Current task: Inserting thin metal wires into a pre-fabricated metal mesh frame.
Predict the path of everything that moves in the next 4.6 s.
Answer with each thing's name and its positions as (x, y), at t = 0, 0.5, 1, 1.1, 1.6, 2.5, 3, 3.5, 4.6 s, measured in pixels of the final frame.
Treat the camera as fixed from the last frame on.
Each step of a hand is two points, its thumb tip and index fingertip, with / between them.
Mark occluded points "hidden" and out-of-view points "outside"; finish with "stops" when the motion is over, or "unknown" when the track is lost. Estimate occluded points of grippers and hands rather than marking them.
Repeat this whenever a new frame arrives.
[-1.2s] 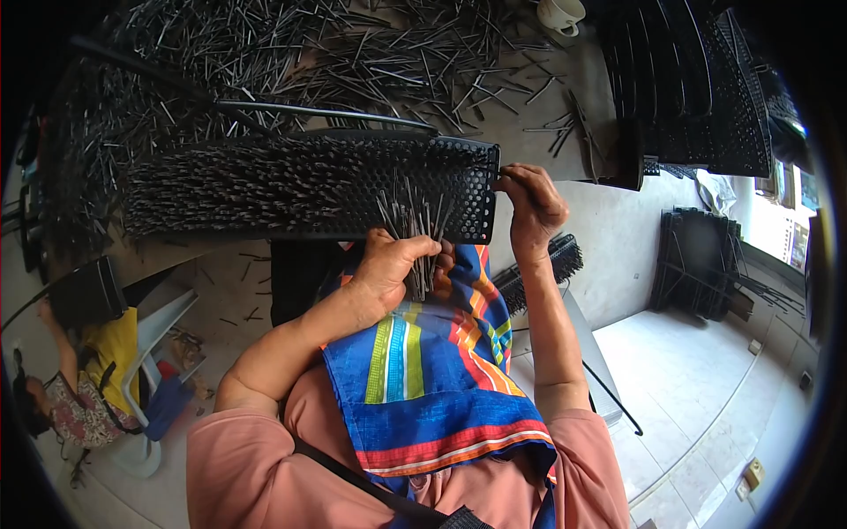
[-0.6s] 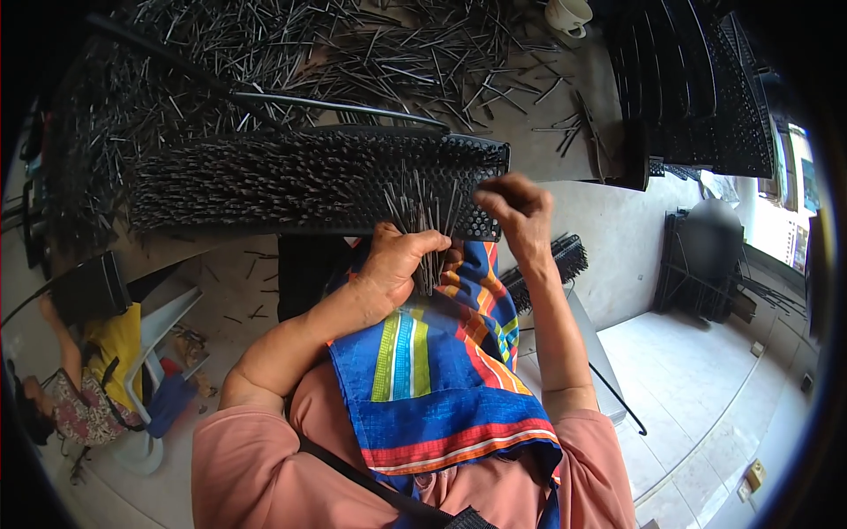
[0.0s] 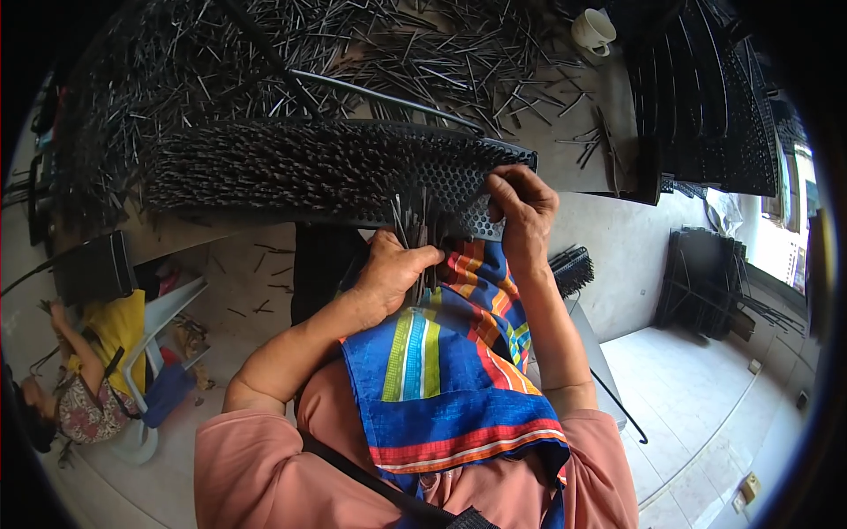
bundle of thin metal wires: (420, 241) (404, 236) (404, 232) (404, 229) (403, 225) (407, 229) (406, 226) (407, 225) (413, 223)
left hand: (442, 253)/(447, 234) (431, 244)/(431, 238) (428, 238)/(430, 240) (427, 236)/(430, 239) (426, 234)/(428, 229) (431, 241)/(434, 235) (431, 236)/(431, 230) (433, 232)/(429, 203) (441, 231)/(443, 217)
right hand: (485, 184)/(485, 181) (463, 157)/(464, 151) (465, 151)/(467, 144) (463, 153)/(466, 145) (446, 159)/(448, 149) (479, 164)/(482, 155) (463, 165)/(464, 155) (472, 180)/(476, 182) (469, 191)/(472, 185)

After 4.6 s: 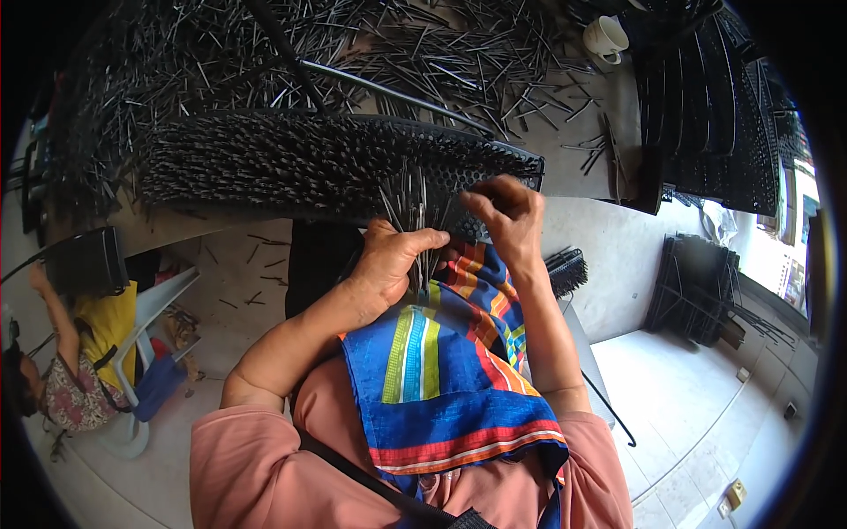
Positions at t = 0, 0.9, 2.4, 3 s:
bundle of thin metal wires: (417, 225) (431, 228) (427, 232) (431, 247)
left hand: (445, 234)/(447, 220) (457, 240)/(460, 229) (450, 237)/(453, 232) (454, 249)/(460, 233)
right hand: (474, 194)/(477, 187) (495, 202)/(496, 199) (502, 182)/(499, 164) (453, 208)/(447, 190)

